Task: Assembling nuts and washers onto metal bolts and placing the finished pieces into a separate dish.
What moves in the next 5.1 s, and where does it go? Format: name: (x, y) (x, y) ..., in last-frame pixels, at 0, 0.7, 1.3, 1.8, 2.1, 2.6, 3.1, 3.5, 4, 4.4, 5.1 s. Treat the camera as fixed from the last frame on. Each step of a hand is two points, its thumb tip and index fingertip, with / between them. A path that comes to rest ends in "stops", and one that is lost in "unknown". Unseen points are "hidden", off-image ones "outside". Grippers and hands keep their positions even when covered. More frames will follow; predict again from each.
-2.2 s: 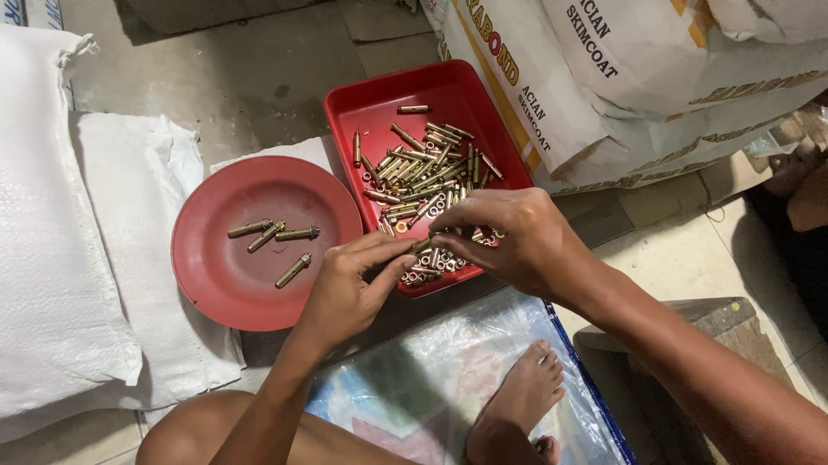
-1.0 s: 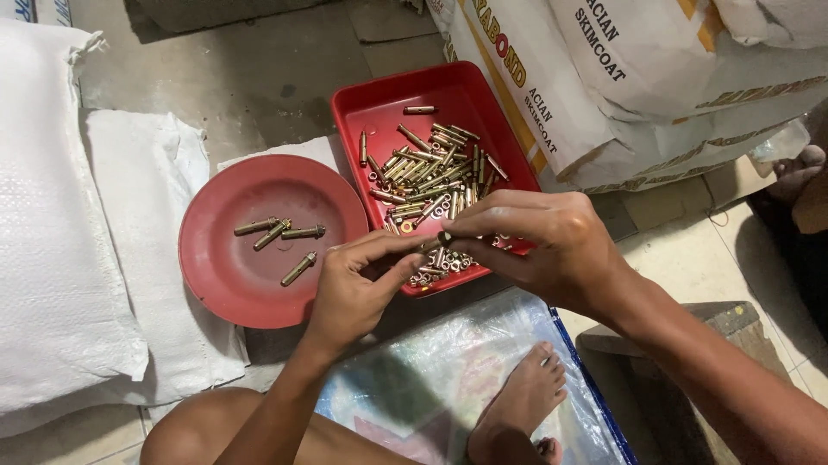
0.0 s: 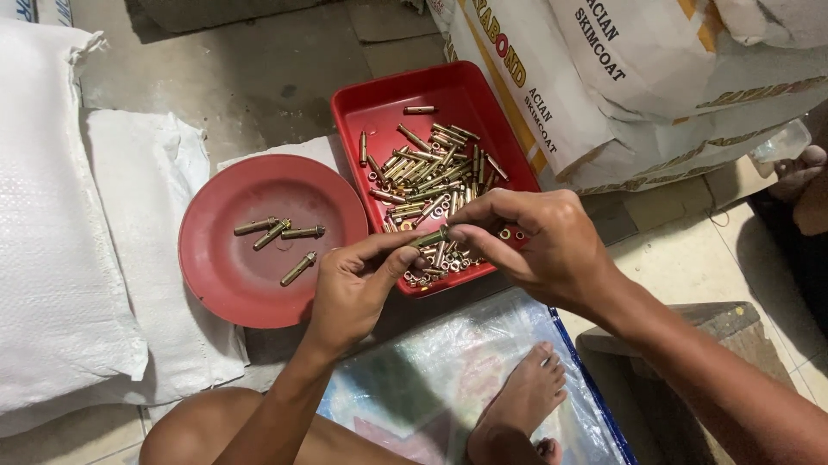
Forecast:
brass anchor bolt: (430, 239) (436, 243) (437, 248) (440, 249) (439, 248) (432, 241) (412, 253) (417, 240) (377, 229) (281, 251) (248, 251)
small hex nut: (446, 232) (452, 235) (457, 241) (458, 242) (458, 243) (450, 243) (440, 244) (433, 235) hidden hidden (254, 267)
left hand: (419, 251)/(429, 235) (416, 261)/(428, 243) (418, 263)/(432, 248) (417, 264)/(433, 249) (419, 263)/(433, 249) (418, 260)/(426, 238) (373, 234)/(402, 271) (397, 245)/(403, 247) (361, 243)/(351, 237) (285, 237)/(273, 218) (429, 280)/(434, 259)
right hand: (459, 229)/(451, 222) (466, 231)/(457, 210) (463, 226)/(486, 244) (466, 264)/(447, 209) (463, 258)/(448, 204) (459, 241)/(462, 245) (446, 260)/(430, 236) (435, 249)/(428, 229) (393, 226)/(388, 216) (342, 213)/(332, 194) (445, 249)/(427, 226)

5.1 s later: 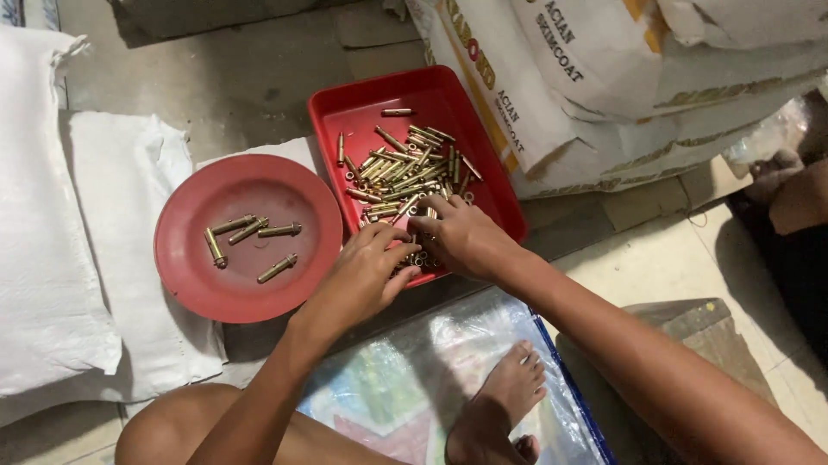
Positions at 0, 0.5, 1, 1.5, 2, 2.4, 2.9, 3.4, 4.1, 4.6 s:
brass anchor bolt: hidden hidden hidden hidden (423, 204) (414, 218) (418, 215) (407, 226) (412, 225) (405, 209)
right hand: (431, 242)/(413, 221) (448, 238)/(431, 217) (444, 226)/(426, 218) (436, 222)/(427, 219) (438, 218)/(422, 209) (430, 233)/(415, 215) (446, 216)/(439, 202) (418, 223)/(411, 216) (417, 211)/(411, 214) (421, 206)/(414, 200)

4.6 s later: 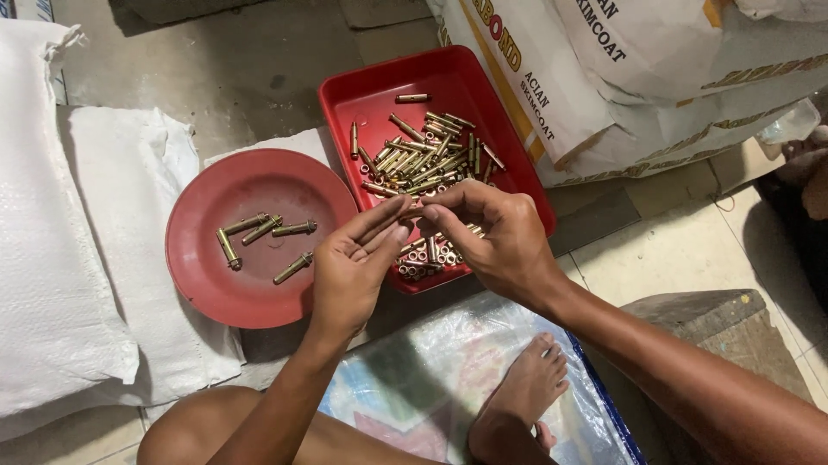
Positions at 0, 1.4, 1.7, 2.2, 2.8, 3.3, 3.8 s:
brass anchor bolt: (413, 212) (405, 226) (394, 219) (395, 223) (408, 229) (395, 220) (384, 211)
flat brass washer: hidden hidden hidden hidden (421, 218) (406, 211) (394, 208)
left hand: (409, 232)/(404, 194) (394, 235)/(397, 224) (385, 232)/(386, 221) (388, 235)/(389, 224) (405, 243)/(410, 230) (390, 238)/(398, 225) (374, 223)/(379, 214)
right hand: (432, 210)/(423, 203) (443, 236)/(439, 226) (444, 241)/(438, 222) (443, 235)/(443, 223) (432, 218)/(424, 203) (417, 231)/(410, 193) (422, 253)/(415, 231)

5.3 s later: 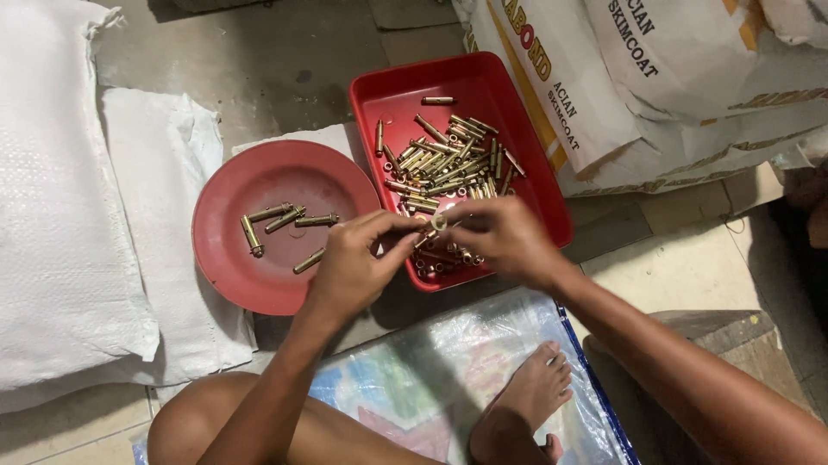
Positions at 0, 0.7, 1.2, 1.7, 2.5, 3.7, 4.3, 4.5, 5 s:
brass anchor bolt: (422, 227) (453, 245) (456, 245) (458, 246) (459, 247) (458, 254) (465, 249) stops
small hex nut: (439, 222) (469, 235) (471, 233) (473, 238) (475, 241) hidden (482, 244) stops
left hand: (418, 241)/(423, 228) (445, 261)/(454, 246) (446, 259)/(453, 245) (449, 260)/(458, 249) (451, 260)/(458, 250) (450, 267)/(455, 254) (450, 266)/(454, 253) (453, 270)/(455, 257) (451, 264)/(454, 247)
right hand: (445, 240)/(436, 221) (475, 244)/(472, 227) (484, 238)/(476, 224) (487, 242)/(483, 232) (496, 244)/(491, 231) (476, 249)/(511, 246) (503, 255)/(495, 244) (494, 249)/(484, 214) (491, 262)/(483, 240)

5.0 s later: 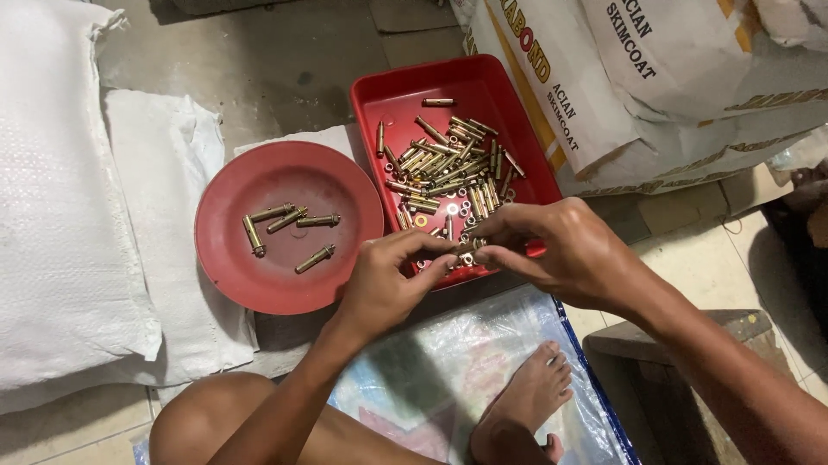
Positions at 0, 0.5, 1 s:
right hand: (488, 261)/(480, 239) (490, 232)/(501, 261) (479, 260)/(471, 226)

